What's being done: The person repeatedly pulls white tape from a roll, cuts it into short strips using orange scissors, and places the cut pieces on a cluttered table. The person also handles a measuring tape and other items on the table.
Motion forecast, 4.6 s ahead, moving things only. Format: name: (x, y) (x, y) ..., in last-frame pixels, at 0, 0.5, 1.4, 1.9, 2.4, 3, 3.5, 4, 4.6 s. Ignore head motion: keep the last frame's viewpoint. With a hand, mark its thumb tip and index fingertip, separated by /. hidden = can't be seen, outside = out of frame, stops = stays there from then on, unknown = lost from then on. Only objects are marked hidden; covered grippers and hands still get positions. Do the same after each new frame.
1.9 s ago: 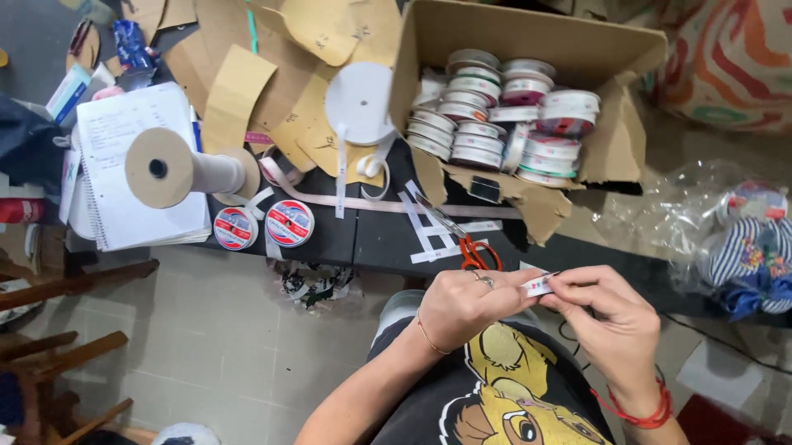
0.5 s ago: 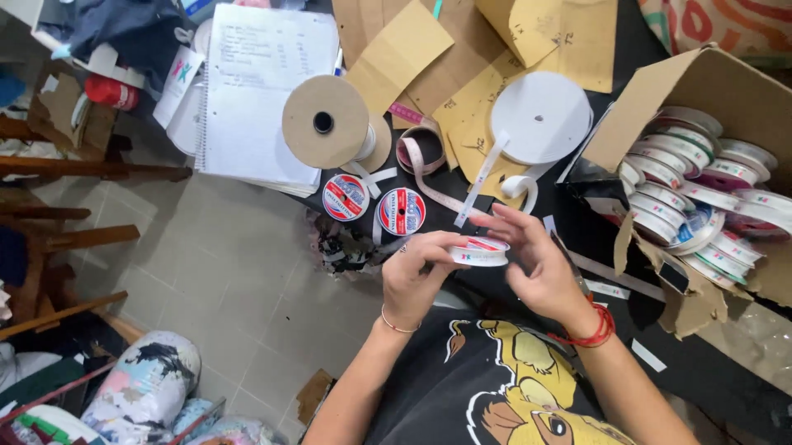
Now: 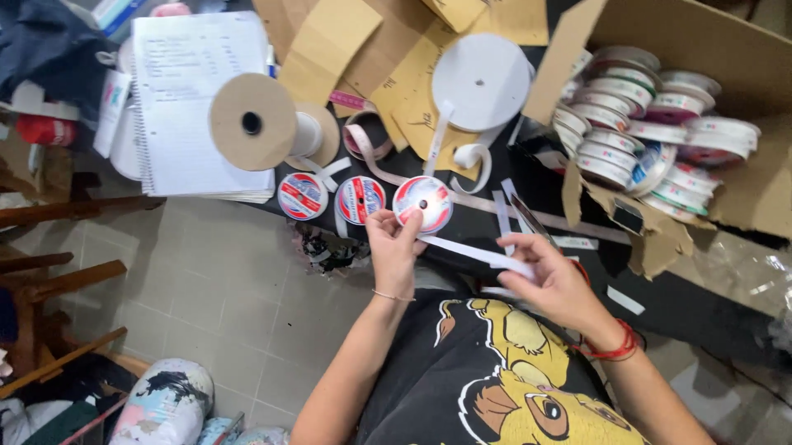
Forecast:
orange-handled scissors: (535, 229) (535, 229) (588, 298) (507, 282) (509, 283) (522, 241) stops
ribbon spool with red and blue label: (422, 204) (427, 217) (427, 217) (427, 217) (427, 217) (429, 217) (580, 290) (769, 364) outside
left hand: (417, 210)/(394, 213) (500, 251)/(499, 228) (478, 245)/(476, 246) (482, 247)/(481, 249) (480, 248)/(479, 249) (428, 232)/(401, 216) (573, 297)/(575, 296) (775, 383)/(791, 373) outside
right hand: (503, 278)/(502, 236) (542, 267)/(537, 258) (574, 329)/(581, 306) (500, 319)/(499, 292) (497, 323)/(504, 293) (538, 277)/(539, 245) (576, 295)/(582, 275) (736, 365)/(733, 345) outside

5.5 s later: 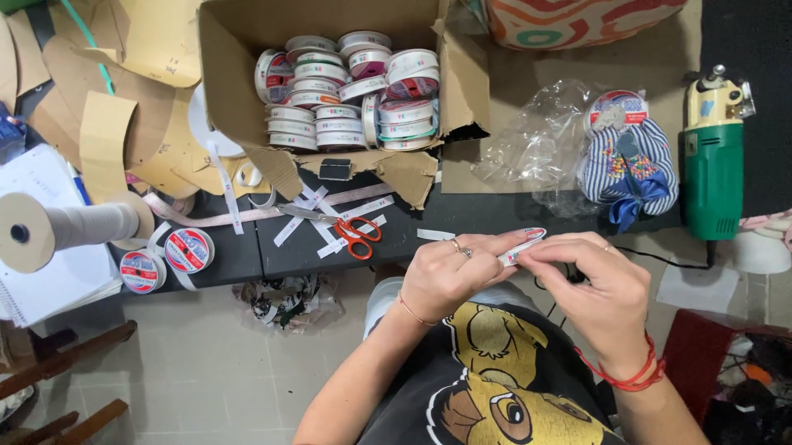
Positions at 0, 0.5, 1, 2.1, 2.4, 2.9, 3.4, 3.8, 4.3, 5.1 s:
ribbon spool with red and blue label: (520, 246) (419, 246) (238, 264) (130, 275) stops
ribbon spool with red and blue label: (188, 250) (188, 250) (188, 250) (180, 264) (170, 260) (207, 260) (218, 259) stops
left hand: (518, 262)/(485, 266) (409, 270)/(412, 263) (210, 286)/(219, 290) (143, 279)/(126, 269) (134, 276)/(115, 266) (190, 265)/(169, 263) (288, 283)/(275, 236) (278, 290)/(284, 275) (242, 282)/(244, 260) (212, 274)/(214, 267)
right hand: (524, 255)/(531, 258) (429, 268)/(437, 271) (265, 282)/(253, 271) (167, 265)/(159, 257) (149, 280)/(153, 234) (278, 285)/(273, 262) (329, 278)/(328, 268) (346, 288)/(347, 285) (265, 261)/(263, 253) (378, 252)/(370, 215)

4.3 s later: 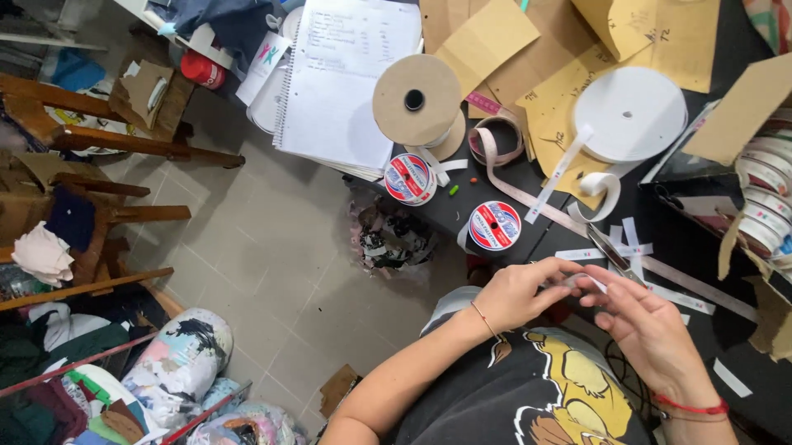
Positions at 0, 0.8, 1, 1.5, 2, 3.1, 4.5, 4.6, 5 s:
orange-handled scissors: (621, 265) (637, 285) (647, 291) (610, 340) (602, 323) (554, 218) stops
ribbon spool with red and blue label: (495, 226) (495, 226) (495, 226) (495, 226) (495, 226) (495, 226) (529, 246) (571, 280) (562, 274)
short white printed ribbon strip: hidden hidden hidden hidden hidden (551, 267) (706, 334) (718, 340) (718, 340)
left hand: (568, 289)/(578, 269) (544, 260)/(552, 256) (553, 262)/(562, 257) (563, 293)/(596, 269) (566, 296)/(596, 266) (566, 288)/(589, 271) (519, 254)/(525, 239) (562, 283)/(562, 280) (555, 282)/(552, 264)
right hand: (609, 290)/(587, 271) (642, 333)/(660, 293) (653, 331)/(656, 293) (614, 387)/(607, 358) (605, 374)/(591, 328) (570, 252)/(569, 235) (625, 331)/(640, 307) (566, 305)/(580, 273) (563, 295)/(579, 263)

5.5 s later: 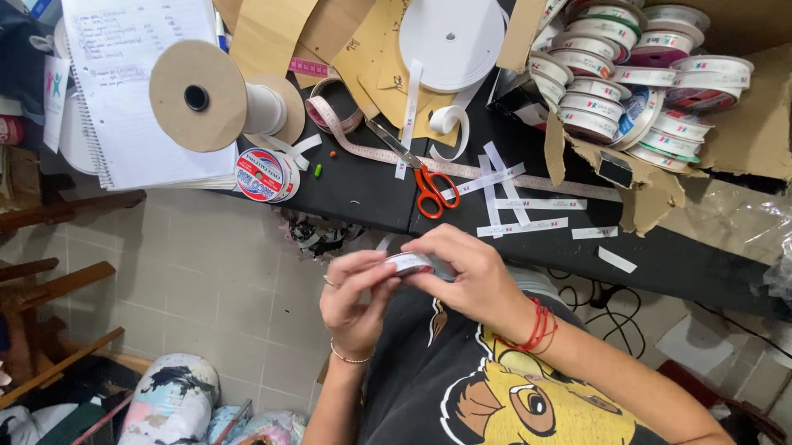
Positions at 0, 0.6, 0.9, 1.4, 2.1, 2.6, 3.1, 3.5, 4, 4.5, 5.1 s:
ribbon spool with red and blue label: (408, 265) (391, 258) (405, 266) (399, 249) (557, 268) outside outside outside outside (777, 304) (727, 243)
left hand: (399, 276)/(392, 266) (369, 272)/(357, 252) (384, 273)/(386, 258) (375, 261)/(373, 239) (523, 265)/(544, 274) outside outside outside outside (760, 312)/(778, 304) (696, 250)/(734, 244)
right hand: (403, 274)/(403, 248) (404, 277)/(408, 247) (408, 275)/(408, 247) (415, 258)/(416, 231) (566, 280)/(567, 254) outside outside outside outside outside (756, 254)/(782, 261)

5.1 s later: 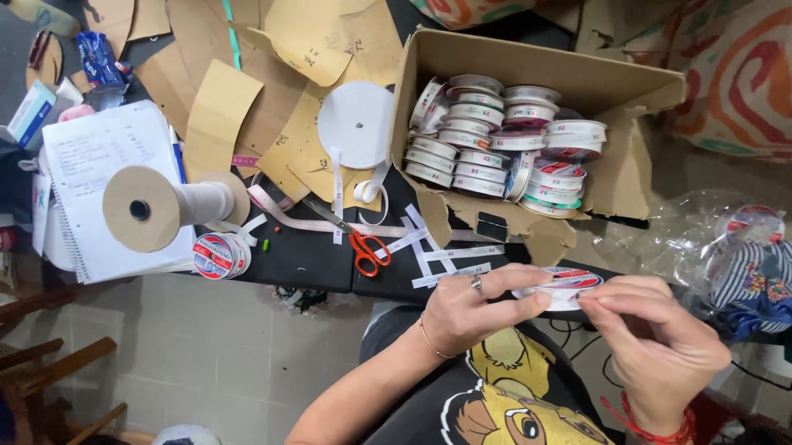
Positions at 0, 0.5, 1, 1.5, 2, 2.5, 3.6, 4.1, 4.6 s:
ribbon spool with red and blue label: (559, 288) (566, 273) (549, 258) (577, 271) (639, 303) (616, 294) (591, 283) (588, 183) (569, 157)
left hand: (530, 297)/(545, 293) (535, 279)/(546, 272) (532, 267)/(541, 258) (554, 275)/(587, 276) (618, 300)/(654, 303) (589, 287)/(627, 295) (567, 285)/(604, 287) (547, 284)/(553, 238) (478, 269)/(466, 261)
right hand: (582, 296)/(599, 300) (583, 295)/(617, 265) (573, 266)/(588, 258) (657, 268)/(664, 265) (742, 272)/(757, 264) (775, 259)/(786, 263) (620, 288)/(626, 297) (633, 195)/(631, 187) (595, 162)/(578, 157)

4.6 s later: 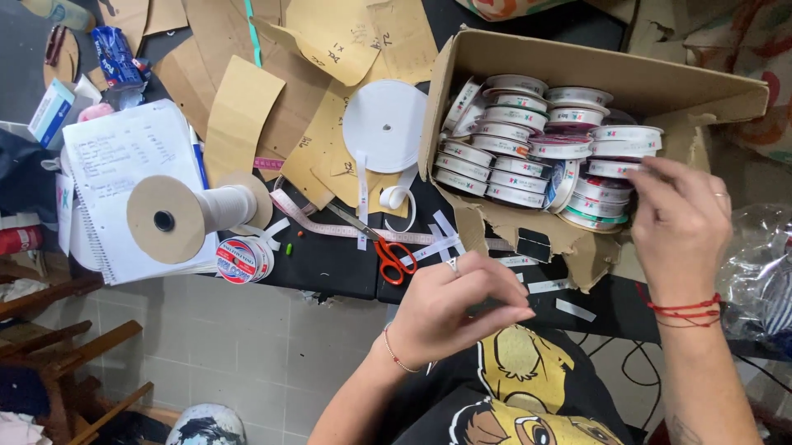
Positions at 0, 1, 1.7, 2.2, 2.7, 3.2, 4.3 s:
long white printed ribbon strip: (431, 250) (431, 250) (438, 250) (449, 244) (477, 316) hidden hidden
long white ribbon strip: (446, 264) (446, 264) (446, 264) (446, 264) (446, 264) (457, 276) (456, 279)
left hand: (530, 314)/(515, 304) (407, 262)/(400, 262) (406, 274)/(405, 266) (422, 260)/(413, 255) (472, 318)/(458, 312) (449, 258)/(446, 243) (458, 265)/(463, 263)
right hand: (650, 178)/(631, 172) (585, 315)/(580, 309) (527, 313)/(510, 292) (509, 305)/(496, 290) (483, 321)/(474, 294) (468, 307)/(466, 296) (596, 327)/(591, 317)

